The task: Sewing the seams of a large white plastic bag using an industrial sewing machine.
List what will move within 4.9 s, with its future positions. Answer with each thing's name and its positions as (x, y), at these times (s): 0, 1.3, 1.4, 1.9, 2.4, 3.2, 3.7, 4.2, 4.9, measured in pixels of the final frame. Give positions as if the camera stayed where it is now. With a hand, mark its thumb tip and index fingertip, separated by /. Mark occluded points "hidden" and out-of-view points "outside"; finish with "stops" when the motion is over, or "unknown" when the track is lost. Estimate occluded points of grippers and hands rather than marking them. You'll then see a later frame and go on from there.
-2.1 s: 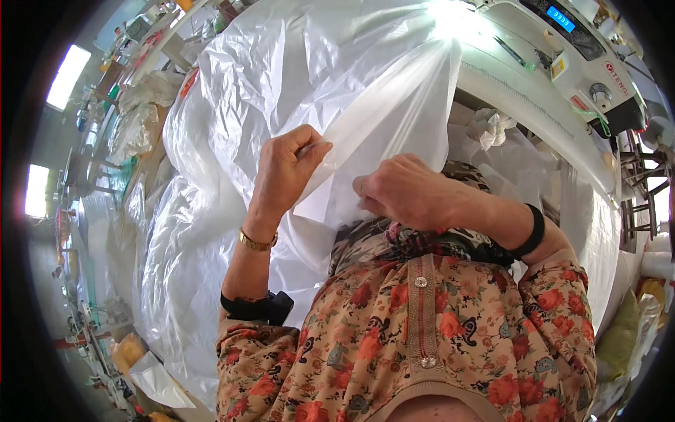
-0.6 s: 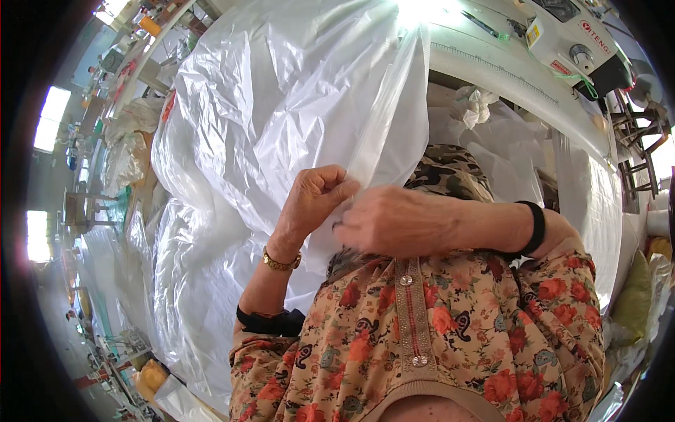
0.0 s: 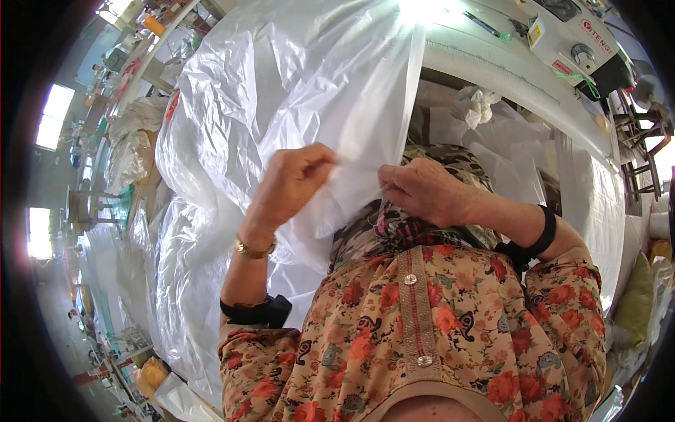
large white plastic bag: (306, 100) (284, 109) (288, 106) (299, 94) (317, 75) (301, 92) (293, 82) (299, 68) (297, 58)
left hand: (324, 168)/(328, 164) (335, 171)/(338, 166) (351, 182)/(354, 177) (352, 175)/(347, 188) (401, 176)/(401, 177) (423, 206)/(422, 198) (412, 206)/(407, 201) (399, 164)/(396, 163) (407, 122)/(403, 117)
right hand: (392, 193)/(393, 186) (362, 203)/(371, 206) (359, 213)/(367, 209) (358, 221)/(360, 207) (344, 100)/(341, 90) (428, 25)/(427, 21) (430, 50)/(427, 47) (425, 31)/(422, 32) (428, 23)/(426, 25)

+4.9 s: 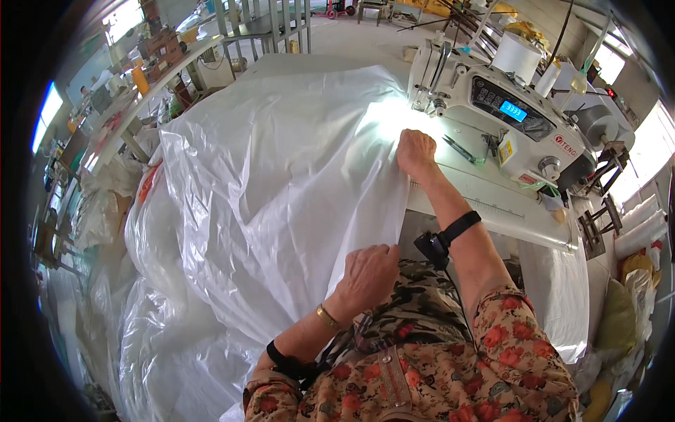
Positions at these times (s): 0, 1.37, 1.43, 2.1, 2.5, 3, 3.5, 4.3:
large white plastic bag: (285, 185) (288, 194) (282, 189) (307, 199) (314, 210) (318, 234) (304, 225) (319, 240)
left hand: (392, 265)/(389, 261) (325, 213)/(312, 185) (317, 201)/(304, 173) (284, 163)/(275, 142) (360, 283)/(355, 273) (323, 265)/(311, 276) (308, 251)/(299, 260) (363, 299)/(351, 300)
right hand: (408, 147)/(405, 148) (356, 264)/(351, 249) (341, 263)/(337, 251) (389, 300)/(385, 305) (407, 297)/(406, 306) (403, 297)/(406, 298) (377, 289)/(382, 286) (393, 317)/(399, 321)

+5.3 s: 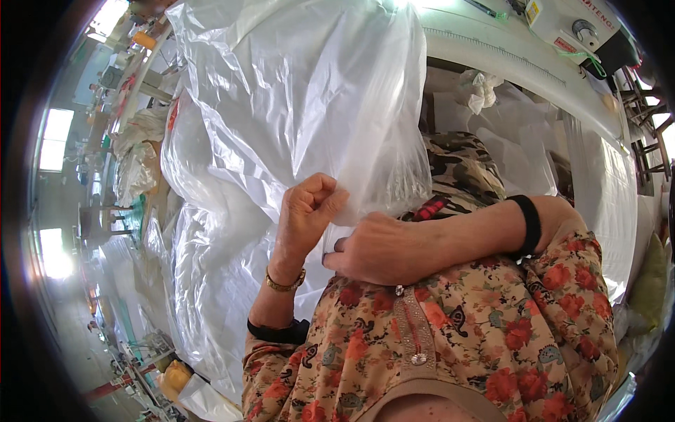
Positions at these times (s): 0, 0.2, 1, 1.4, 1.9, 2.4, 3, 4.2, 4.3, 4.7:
large white plastic bag: (301, 100) (301, 106) (296, 100) (302, 103) (294, 111) (300, 124) (299, 126) (300, 128) (294, 120) (276, 51)
left hand: (345, 193)/(341, 197) (303, 178)/(301, 182) (312, 186)/(297, 194) (292, 167)/(279, 176) (359, 198)/(346, 202) (353, 208)/(357, 204) (334, 204)/(335, 200) (356, 199)/(350, 207) (341, 202)/(338, 206) (265, 179)/(272, 172)
right hand: (354, 270)/(358, 261) (375, 165)/(380, 143) (430, 83)/(424, 84) (418, 157)/(398, 158) (395, 202)/(398, 200) (376, 236)/(378, 228) (381, 231)/(387, 226) (375, 240)/(370, 224) (375, 216)/(371, 191) (292, 127)/(287, 105)

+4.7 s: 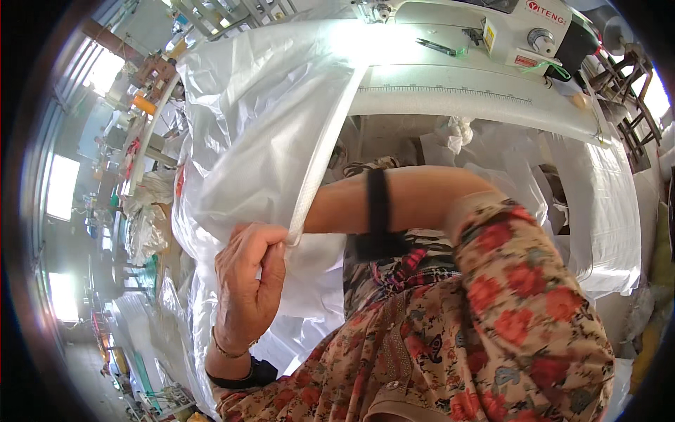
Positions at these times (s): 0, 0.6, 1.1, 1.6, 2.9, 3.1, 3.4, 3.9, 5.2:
large white plastic bag: (269, 132) (282, 196) (276, 210) (261, 210) (236, 179) (234, 180) (235, 175) (232, 177) (287, 206)
left hand: (272, 244)/(276, 239) (332, 261)/(335, 252) (348, 263)/(330, 262) (332, 247)/(319, 248) (312, 224)/(269, 227) (335, 227)/(284, 220) (343, 243)/(313, 241) (298, 283)/(298, 277) (343, 261)/(328, 236)
right hand: (292, 194)/(285, 174) (349, 240)/(344, 230) (312, 237)/(306, 233) (276, 221)/(273, 214) (246, 197)/(253, 188) (241, 197)/(246, 188) (232, 191)/(242, 181) (226, 190)/(235, 180) (347, 248)/(351, 238)

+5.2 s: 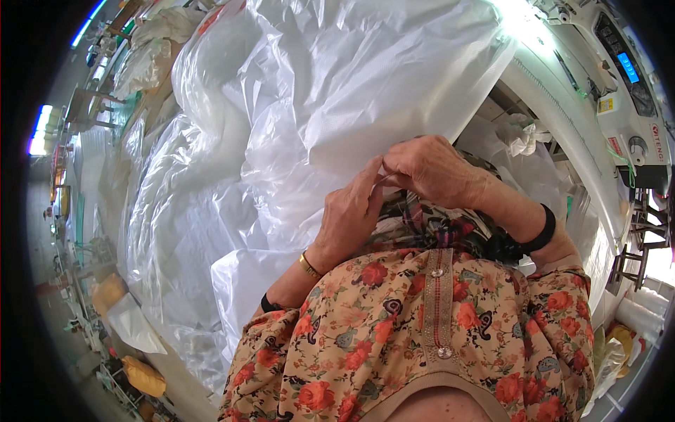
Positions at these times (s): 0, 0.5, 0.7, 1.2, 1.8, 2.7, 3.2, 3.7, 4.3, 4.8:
large white plastic bag: (348, 95) (341, 98) (340, 96) (336, 96) (391, 38) (392, 6) (390, 7) (393, 11) (387, 0) outside
left hand: (375, 189)/(378, 155) (372, 193)/(369, 170) (371, 191)/(371, 170) (392, 191)/(387, 177) (377, 187)/(381, 175) (372, 187)/(374, 182) (366, 208)/(376, 198) (404, 218)/(405, 207) (416, 151)/(412, 154) (464, 99)/(465, 99)
right hand: (390, 179)/(401, 171) (387, 178)/(398, 172) (386, 170)/(394, 162) (405, 176)/(416, 167) (398, 163)/(417, 155) (477, 76)/(491, 63) (495, 45)/(504, 30) (502, 43)/(516, 44) (503, 38)/(516, 46) (505, 41)/(517, 39)

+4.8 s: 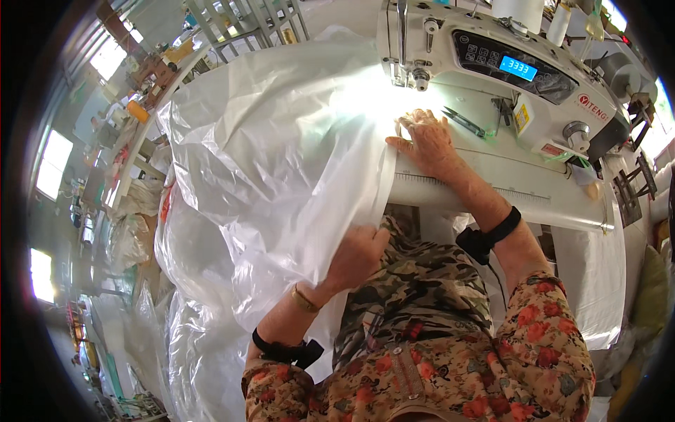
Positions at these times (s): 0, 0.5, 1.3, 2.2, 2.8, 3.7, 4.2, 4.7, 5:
large white plastic bag: (274, 169) (273, 161) (267, 166) (272, 161) (274, 161) (270, 172) (282, 201) (300, 192) (298, 193)
left hand: (372, 245)/(371, 248) (389, 163)/(389, 166) (383, 130)/(378, 131) (389, 145)/(381, 151) (390, 147)/(385, 148) (389, 140)/(384, 141) (232, 97)/(228, 86) (293, 135)/(284, 127) (292, 138)/(282, 128)
right hand: (389, 142)/(402, 125) (392, 138)/(400, 128) (406, 128)/(401, 124) (410, 136)/(407, 126) (407, 129)/(404, 120) (403, 134)/(401, 126) (399, 129)/(404, 113) (416, 134)/(413, 114) (461, 252)/(462, 242)

